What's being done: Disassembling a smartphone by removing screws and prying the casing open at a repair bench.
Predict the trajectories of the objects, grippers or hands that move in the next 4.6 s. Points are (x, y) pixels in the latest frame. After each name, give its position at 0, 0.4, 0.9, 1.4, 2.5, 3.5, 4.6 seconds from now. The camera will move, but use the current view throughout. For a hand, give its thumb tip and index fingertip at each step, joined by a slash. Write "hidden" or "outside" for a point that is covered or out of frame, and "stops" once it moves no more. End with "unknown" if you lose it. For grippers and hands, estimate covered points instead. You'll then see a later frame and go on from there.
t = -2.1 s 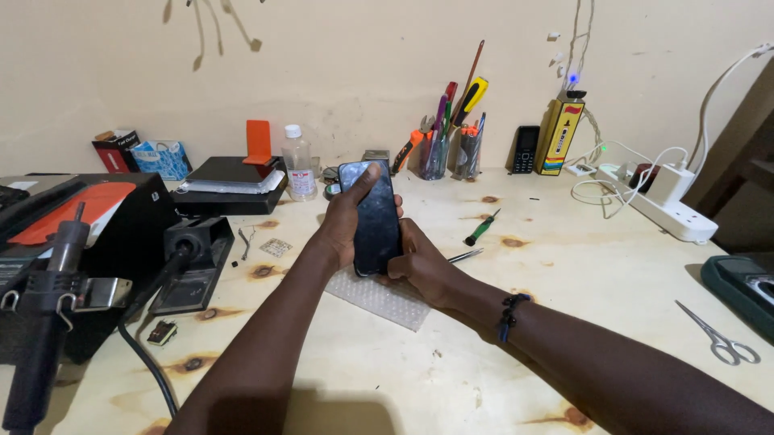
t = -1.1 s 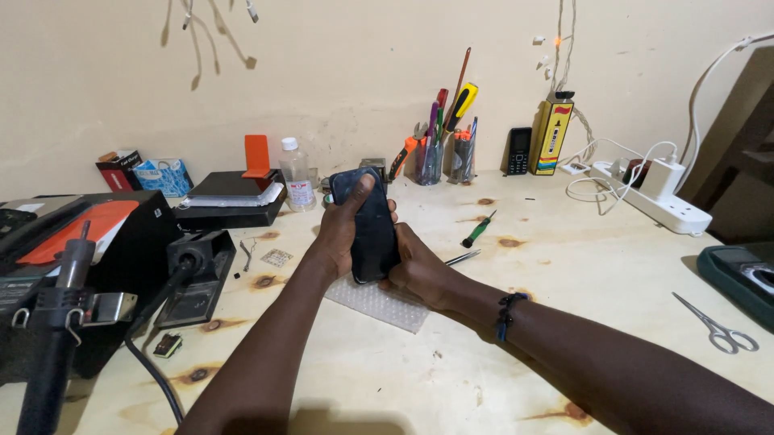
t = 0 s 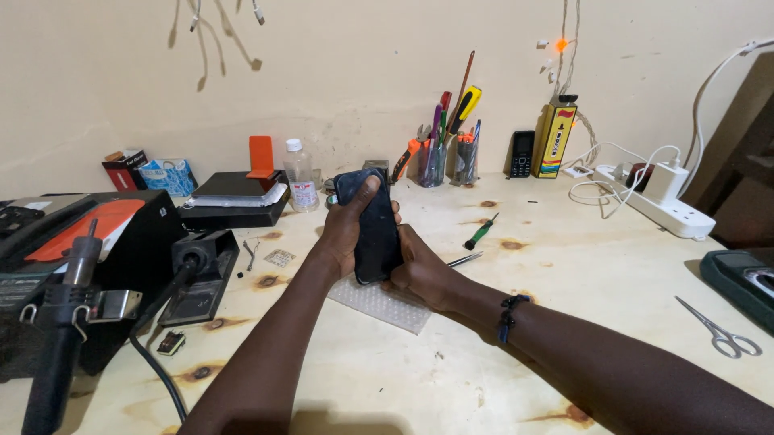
white charging cable: (601, 193) (601, 193) (601, 193) (601, 193) (609, 185) (573, 189) (542, 209)
left hand: (381, 184)/(388, 197) (382, 184)/(389, 198) (383, 184)/(391, 199) (383, 183)/(391, 198) (370, 177)/(381, 195) (375, 181)/(381, 195) (392, 189)/(415, 194)
right hand: (385, 275)/(367, 235) (388, 273)/(371, 236) (387, 274)/(371, 241) (389, 278)/(374, 239) (557, 215)/(575, 205) (609, 189)/(619, 181) (431, 172)/(421, 189)

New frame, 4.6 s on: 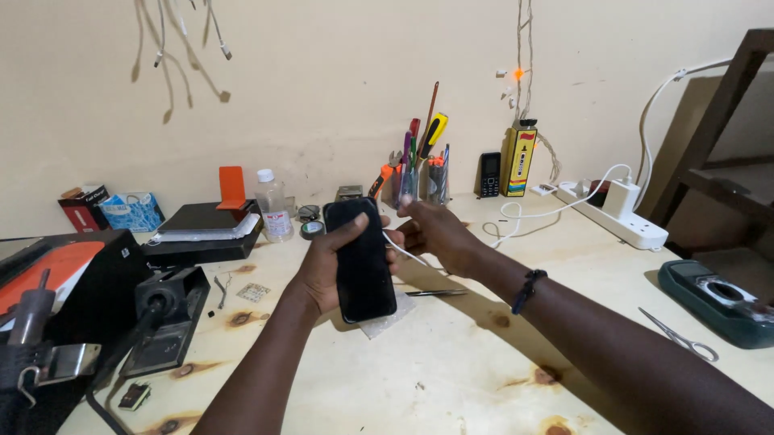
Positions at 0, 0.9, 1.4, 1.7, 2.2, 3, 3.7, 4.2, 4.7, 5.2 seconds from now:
black smartphone: (360, 260) (308, 246) (334, 251) (339, 255) (347, 252) (332, 250) stops
white charging cable: (508, 230) (535, 246) stops
left hand: (365, 216)/(388, 219) (278, 225)/(298, 231) (317, 236)/(317, 244) (329, 240)/(328, 247) (330, 235)/(322, 246) (305, 237)/(277, 241) (303, 227)/(274, 228) stops
right hand: (402, 197)/(393, 213) (384, 272)/(375, 248) (376, 269)/(370, 279) (375, 268)/(375, 276) (373, 271)/(377, 274) (380, 276)/(384, 281) (385, 278)/(391, 282) (387, 281)/(393, 286) (387, 283)/(388, 288) (389, 280)/(390, 282)

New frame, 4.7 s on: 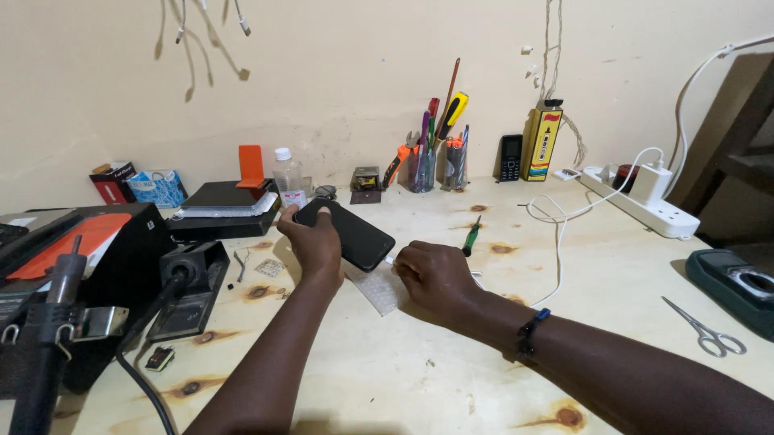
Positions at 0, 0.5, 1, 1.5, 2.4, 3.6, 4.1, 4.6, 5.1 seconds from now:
left hand: (319, 211)/(295, 207) (320, 211)/(294, 210) (320, 215)/(294, 214) (326, 218)/(300, 218) (326, 216)/(297, 218) (338, 204)/(326, 219) (342, 204)/(328, 220) (344, 204)/(330, 217) (347, 204)/(333, 212)
right hand: (402, 265)/(403, 270) (404, 263)/(406, 265) (404, 260)/(401, 261) (406, 258)/(402, 255) (404, 256)/(407, 257) (401, 250)/(399, 245) (405, 246)/(402, 242) (408, 245)/(405, 241) (393, 239)/(414, 224)

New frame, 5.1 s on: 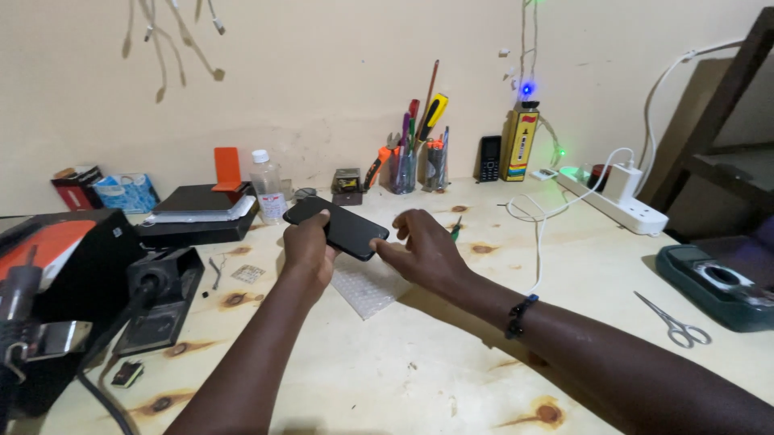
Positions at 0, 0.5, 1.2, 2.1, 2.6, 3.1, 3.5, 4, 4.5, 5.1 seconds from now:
black smartphone: (340, 227) (408, 216) (506, 207) (526, 196) (541, 204) stops
white charging cable: (539, 232) (554, 224) (620, 242) (569, 195) stops
small green and black screwdriver: (456, 231) (456, 231) (456, 231) (456, 231) (435, 231) (436, 223) (423, 255) (477, 121) (448, 107) (445, 120)
metal tweezers: hidden (429, 275) (429, 275) (429, 275) (435, 275) (431, 255) (408, 237) (467, 125) (440, 127) (434, 137)
left hand: (328, 207)/(314, 215) (391, 221)/(391, 224) (393, 240)/(392, 237) (375, 235)/(378, 235) (406, 274)/(400, 286) (424, 264)/(416, 261) (405, 236)/(394, 228) (351, 224)/(349, 235) (349, 228)/(349, 242) (348, 231)/(349, 242)
right hand: (375, 242)/(396, 227) (401, 254)/(435, 221) (498, 226)/(527, 209) (517, 203)/(540, 197) (442, 238)/(438, 232) (442, 225)/(436, 219) (423, 254)/(418, 244) (464, 126)/(466, 130) (447, 119)/(450, 125) (449, 134)/(447, 129)

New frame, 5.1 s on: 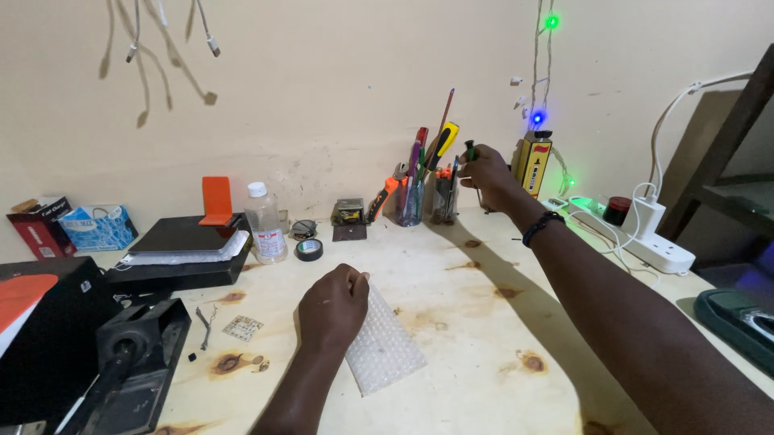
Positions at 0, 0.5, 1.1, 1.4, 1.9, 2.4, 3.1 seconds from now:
small green and black screwdriver: (472, 156) (470, 135) (463, 178) stops
metal tweezers: (456, 173) (472, 189) stops
bubble wrap sheet: (377, 342) (377, 342) (377, 342) (377, 342) (397, 359) (366, 355) (382, 381)
left hand: (356, 278)/(358, 290) (358, 278)/(358, 291) (358, 278)/(358, 290) (353, 269)/(353, 270) (373, 279)/(365, 278) (299, 285)/(299, 281) (358, 320)/(365, 299)
right hand: (462, 166)/(459, 160) (466, 132)/(481, 111) (456, 162)/(462, 138) (389, 261)/(397, 253) (403, 303)/(404, 283) (384, 301)/(385, 282) (387, 289)/(382, 283)

